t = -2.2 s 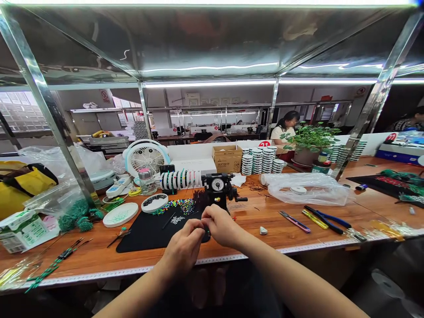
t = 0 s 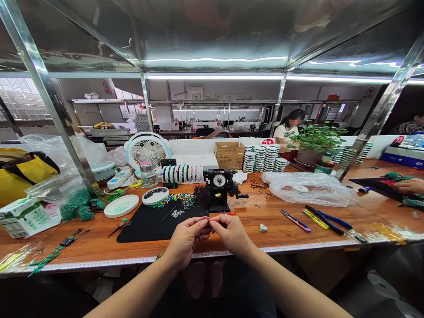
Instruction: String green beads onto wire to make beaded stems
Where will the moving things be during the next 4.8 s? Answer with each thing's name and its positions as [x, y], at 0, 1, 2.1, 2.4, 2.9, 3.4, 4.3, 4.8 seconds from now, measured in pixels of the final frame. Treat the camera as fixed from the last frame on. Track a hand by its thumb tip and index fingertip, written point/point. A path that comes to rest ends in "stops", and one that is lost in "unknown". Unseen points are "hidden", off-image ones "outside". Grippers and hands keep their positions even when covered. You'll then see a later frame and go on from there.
thin dark beaded wire: [208, 220] [213, 226] [211, 226] [209, 228] [211, 227] [211, 230] [215, 226] [216, 224]
left hand: [208, 220]/[209, 220] [211, 223]/[211, 221] [209, 224]/[209, 227] [209, 221]/[209, 225] [203, 230]/[207, 230] [210, 223]/[208, 228] [213, 231]/[210, 233] [211, 234]/[217, 221]
right hand: [210, 222]/[205, 226] [215, 226]/[214, 234] [214, 227]/[211, 233] [212, 231]/[210, 235] [216, 228]/[217, 235] [216, 234]/[217, 239] [215, 233]/[215, 241] [214, 231]/[212, 236]

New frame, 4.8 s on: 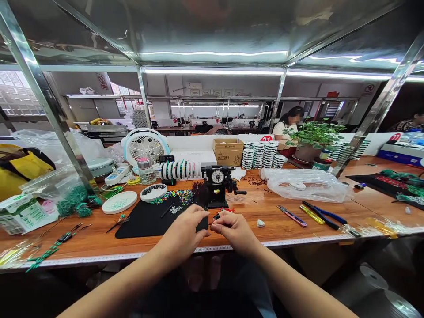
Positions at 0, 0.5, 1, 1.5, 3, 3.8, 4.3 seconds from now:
thin dark beaded wire: [214, 220] [210, 221] [204, 225] [204, 222] [209, 215] [211, 224] [215, 219]
left hand: [209, 229]/[215, 217] [207, 222]/[207, 226] [204, 223]/[204, 227] [204, 226]/[209, 230] [205, 225]/[214, 225] [208, 227]/[206, 230] [209, 216]/[212, 228]
right hand: [212, 226]/[210, 231] [215, 220]/[213, 218] [211, 226]/[209, 232] [208, 219]/[203, 224] [209, 216]/[209, 218] [219, 216]/[220, 226] [225, 212]/[226, 220]

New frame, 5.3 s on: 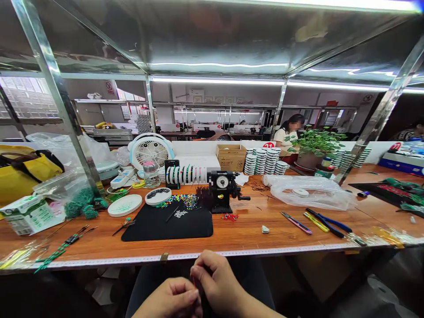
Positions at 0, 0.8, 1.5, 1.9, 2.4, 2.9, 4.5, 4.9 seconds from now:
thin dark beaded wire: hidden [207, 261] [209, 258] [215, 256] [223, 258] [220, 253] hidden [231, 246]
blue-handled pliers: [331, 224] [331, 224] [331, 224] [331, 224] [331, 224] [331, 224] [339, 212] [270, 252]
left hand: [199, 290]/[195, 307] [209, 240]/[208, 246] [207, 246]/[205, 247] [213, 248]/[213, 245] [220, 259]/[219, 253] [221, 248]/[219, 260] unknown
right hand: [195, 270]/[197, 279] [207, 275]/[208, 280] [229, 280]/[215, 265] [220, 274]/[225, 279] [228, 267]/[231, 274] [225, 267]/[229, 274] [331, 217]/[334, 217] [266, 264]/[275, 277]

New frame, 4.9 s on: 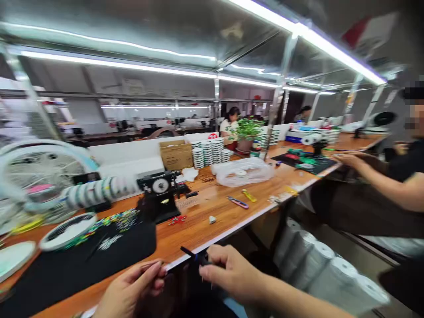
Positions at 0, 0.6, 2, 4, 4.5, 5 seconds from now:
thin dark beaded wire: [166, 266] [136, 294] outside hidden [195, 234] [199, 234]
blue-handled pliers: [197, 259] [149, 309] outside [261, 192] stops
purple thread snips: [238, 202] [238, 202] [238, 202] [208, 204] [208, 226] [212, 224]
left hand: [159, 268]/[162, 270] [137, 291]/[142, 301] outside unknown
right hand: [203, 267]/[213, 276] outside outside [209, 212]/[208, 210] [193, 246]/[192, 237] [196, 232]/[200, 240]

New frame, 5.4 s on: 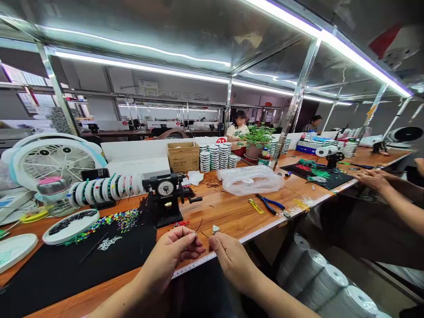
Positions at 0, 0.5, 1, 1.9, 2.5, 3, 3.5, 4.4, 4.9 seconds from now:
thin dark beaded wire: [200, 229] [213, 220] [216, 212] [212, 203] [213, 203] [213, 203] [214, 204] [201, 217] [168, 259]
purple thread snips: [226, 223] [231, 212] [235, 204] [237, 211] stops
yellow lighter: [256, 206] [256, 206] [256, 206] [218, 212] [218, 212] [217, 211] [217, 211] [245, 199] [257, 210]
left hand: [199, 232]/[197, 239] [216, 221]/[212, 227] [224, 215]/[218, 220] [210, 205]/[212, 208] [213, 204]/[214, 209] [212, 204]/[214, 210] [212, 204]/[215, 210] [202, 216]/[200, 219] [158, 266]/[157, 268]
right hand: [213, 236]/[214, 253] [219, 224]/[219, 238] [234, 206]/[236, 209] [220, 196]/[215, 212] [219, 199]/[215, 210] [219, 200]/[215, 211] [219, 200]/[215, 211] [242, 196]/[241, 202] outside

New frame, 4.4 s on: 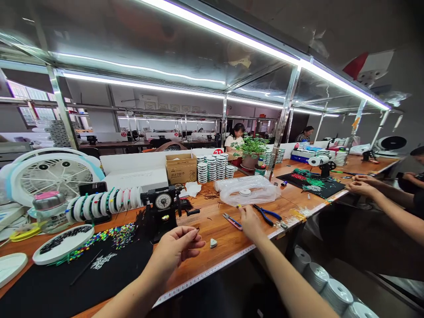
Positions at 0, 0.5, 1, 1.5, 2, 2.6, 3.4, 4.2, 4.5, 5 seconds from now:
thin dark beaded wire: [198, 231] [165, 276] outside outside outside outside outside outside outside outside
yellow lighter: [242, 211] [254, 222] stops
left hand: [199, 230]/[198, 233] [155, 284]/[155, 287] outside outside outside outside outside outside outside outside
right hand: [239, 208]/[239, 215] outside outside outside outside outside [144, 314]/outside outside outside outside

